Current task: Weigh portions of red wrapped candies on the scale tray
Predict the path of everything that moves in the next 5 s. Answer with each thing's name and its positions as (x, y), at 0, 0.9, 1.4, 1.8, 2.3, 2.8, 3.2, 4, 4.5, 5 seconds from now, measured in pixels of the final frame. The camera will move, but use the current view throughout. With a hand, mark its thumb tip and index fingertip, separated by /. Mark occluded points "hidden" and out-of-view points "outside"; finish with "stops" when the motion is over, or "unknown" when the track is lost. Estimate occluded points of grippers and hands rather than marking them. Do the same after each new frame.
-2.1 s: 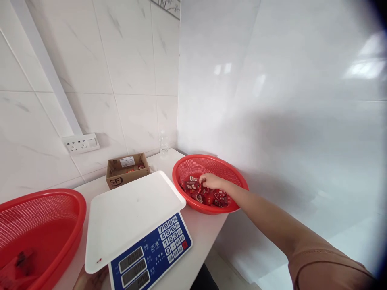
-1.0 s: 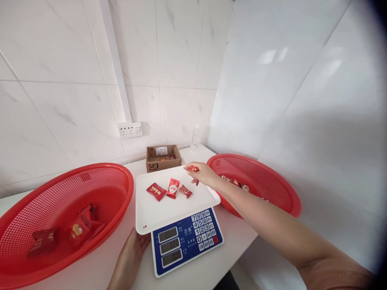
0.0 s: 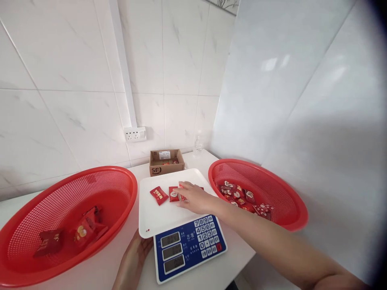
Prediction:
small bunch of dark red wrapped candies: hidden hidden hidden (243, 197) (205, 192) (263, 207) (254, 199) (196, 208) (196, 208) (207, 197)
left hand: (144, 225)/(149, 218) (144, 226)/(146, 222) (140, 223)/(142, 221) (142, 224)/(146, 220) (147, 225)/(151, 219) (130, 230)/(134, 222) (136, 240)/(128, 226) (142, 246)/(135, 233) (180, 216)/(193, 207) (202, 200)/(211, 195)
right hand: (175, 206)/(171, 192) (262, 223)/(254, 210) (246, 199)/(244, 197) (235, 185)/(237, 190) (201, 194)/(193, 188) (255, 205)/(254, 195) (252, 202)/(251, 192) (229, 220)/(221, 213) (231, 231)/(227, 229) (232, 236)/(227, 234)

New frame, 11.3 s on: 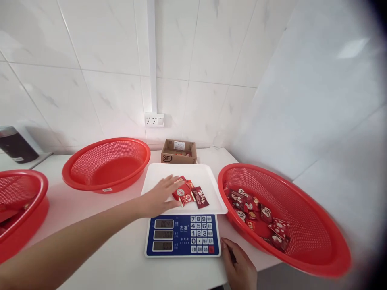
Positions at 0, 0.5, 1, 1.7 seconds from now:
pair of red wrapped candies: (180, 185) (185, 180) (169, 180) (109, 177)
left hand: (180, 201)/(183, 181) (193, 193)/(191, 179) (168, 181)/(174, 179) (171, 175)/(169, 164)
right hand: (225, 245)/(222, 240) (225, 246)/(221, 240) (225, 248)/(221, 241) (223, 235)/(219, 232)

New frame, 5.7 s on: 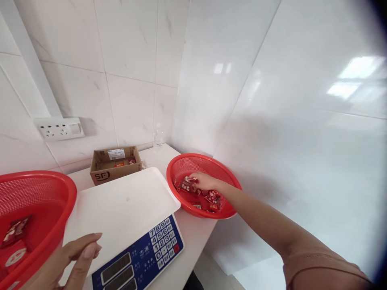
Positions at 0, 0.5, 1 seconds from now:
handful of red and white wrapped candies: (191, 182) (190, 186) (184, 169)
right hand: (196, 186)/(188, 179) (197, 192)/(187, 182) (183, 176)/(176, 161)

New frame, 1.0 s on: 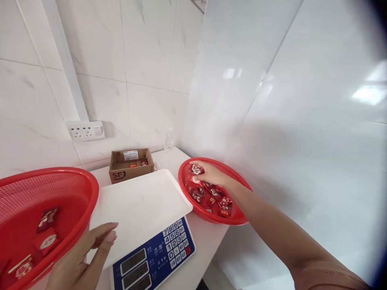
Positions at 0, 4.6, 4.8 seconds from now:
handful of red and white wrapped candies: (197, 172) (149, 206) (149, 206)
right hand: (196, 179)/(189, 164) (168, 219)/(155, 197) (164, 222)/(153, 199)

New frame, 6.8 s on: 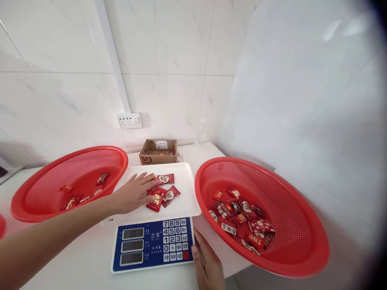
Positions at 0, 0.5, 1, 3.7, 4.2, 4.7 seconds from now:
red plastic basket with label: (71, 181) (71, 181) (71, 181) (50, 179) (47, 180) (47, 180)
left hand: (157, 194)/(160, 181) (148, 184)/(147, 173) (153, 178)/(149, 168) (88, 192)/(91, 187) (151, 182)/(154, 171) (107, 164)/(110, 157)

